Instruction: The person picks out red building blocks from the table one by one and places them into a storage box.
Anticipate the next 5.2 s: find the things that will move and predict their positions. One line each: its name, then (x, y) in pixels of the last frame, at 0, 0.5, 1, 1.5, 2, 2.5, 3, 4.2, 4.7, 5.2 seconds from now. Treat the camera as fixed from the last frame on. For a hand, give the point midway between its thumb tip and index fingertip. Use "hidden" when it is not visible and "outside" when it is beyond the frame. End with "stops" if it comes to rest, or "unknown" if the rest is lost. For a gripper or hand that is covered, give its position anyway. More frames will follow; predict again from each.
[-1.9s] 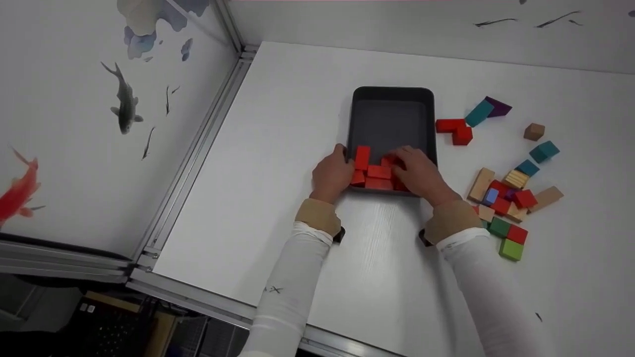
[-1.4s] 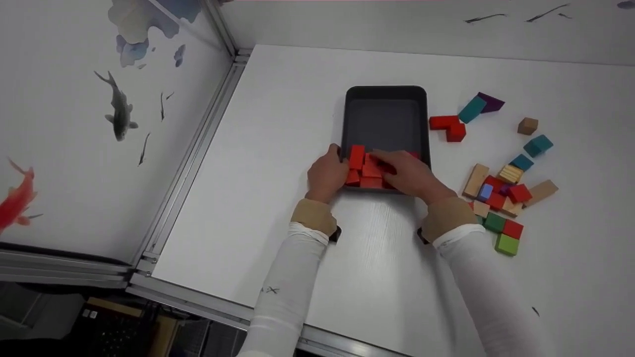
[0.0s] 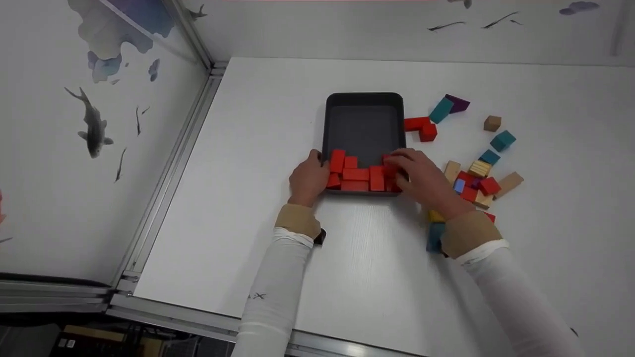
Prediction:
small red cube: hidden hidden (437, 201) (435, 202) (434, 202) (438, 201) (439, 197) (385, 163) (382, 159) (375, 160)
yellow cube: (436, 215) (436, 215) (436, 215) (436, 215) (436, 221) (435, 229) (435, 229) hidden hidden hidden
right hand: (394, 173) (424, 191) (444, 203) (438, 208) (435, 209) (431, 208) (432, 204) (387, 166) (382, 161) (378, 164)

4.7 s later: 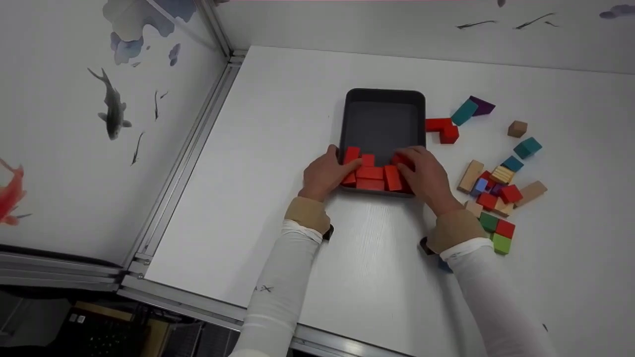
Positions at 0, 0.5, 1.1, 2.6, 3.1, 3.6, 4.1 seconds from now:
small red cube: (400, 159) (393, 159) (389, 159) (381, 161) stops
right hand: (400, 161) (395, 164) (391, 165) (391, 164) (392, 169) (388, 171) (393, 170)

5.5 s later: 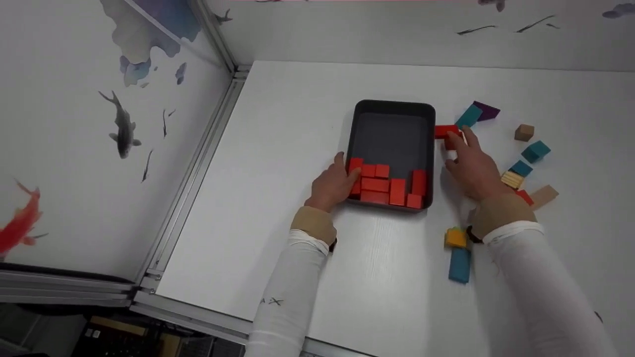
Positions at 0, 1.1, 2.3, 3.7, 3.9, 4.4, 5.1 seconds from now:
small red cube: (451, 142) (458, 154) (461, 161) (462, 163) (462, 164) (457, 157) (440, 152)
right hand: (448, 149) (455, 162) (459, 164) (461, 167) (461, 168) (456, 160) (439, 155)

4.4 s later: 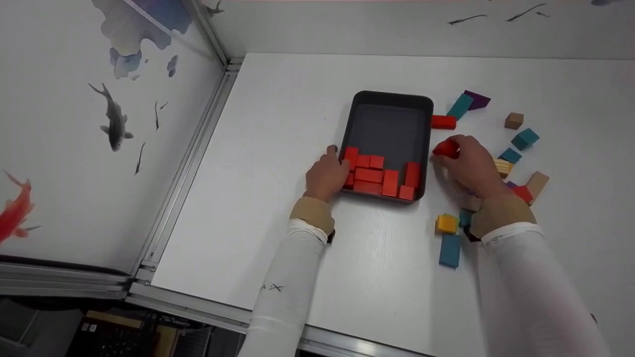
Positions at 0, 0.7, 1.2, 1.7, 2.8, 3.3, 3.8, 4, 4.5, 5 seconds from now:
small red cube: (446, 149) (429, 144) (419, 148) (402, 154) (391, 163) stops
right hand: (446, 153) (428, 147) (418, 151) (402, 158) (402, 163) (400, 165) (399, 167) (399, 168) (399, 168) (408, 171)

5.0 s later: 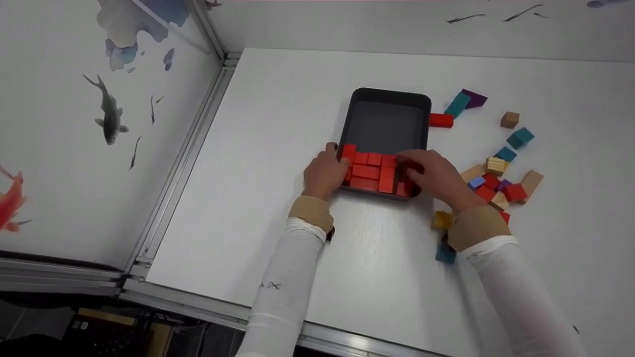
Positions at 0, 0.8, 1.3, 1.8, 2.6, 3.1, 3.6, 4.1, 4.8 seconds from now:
small red cube: (504, 217) (504, 217) (504, 217) (489, 214) (486, 198) (452, 171) (426, 149) (412, 151) (412, 146)
right hand: (405, 168) (487, 206) (498, 227) (482, 219) (480, 201) (447, 173) (421, 154) (409, 153) (413, 148)

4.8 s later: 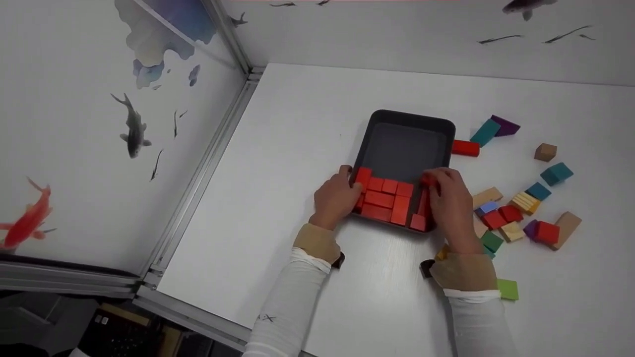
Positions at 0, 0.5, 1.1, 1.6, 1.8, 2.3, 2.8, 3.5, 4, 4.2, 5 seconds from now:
small red cube: (548, 233) (548, 233) (548, 233) (548, 233) (547, 231) (545, 227) (546, 222) (477, 195) (430, 196) (432, 195) (420, 190)
right hand: (430, 181) (428, 187) (424, 197) (469, 197) (507, 202) (541, 221) (539, 219) (471, 190) (429, 195) (430, 194) (423, 196)

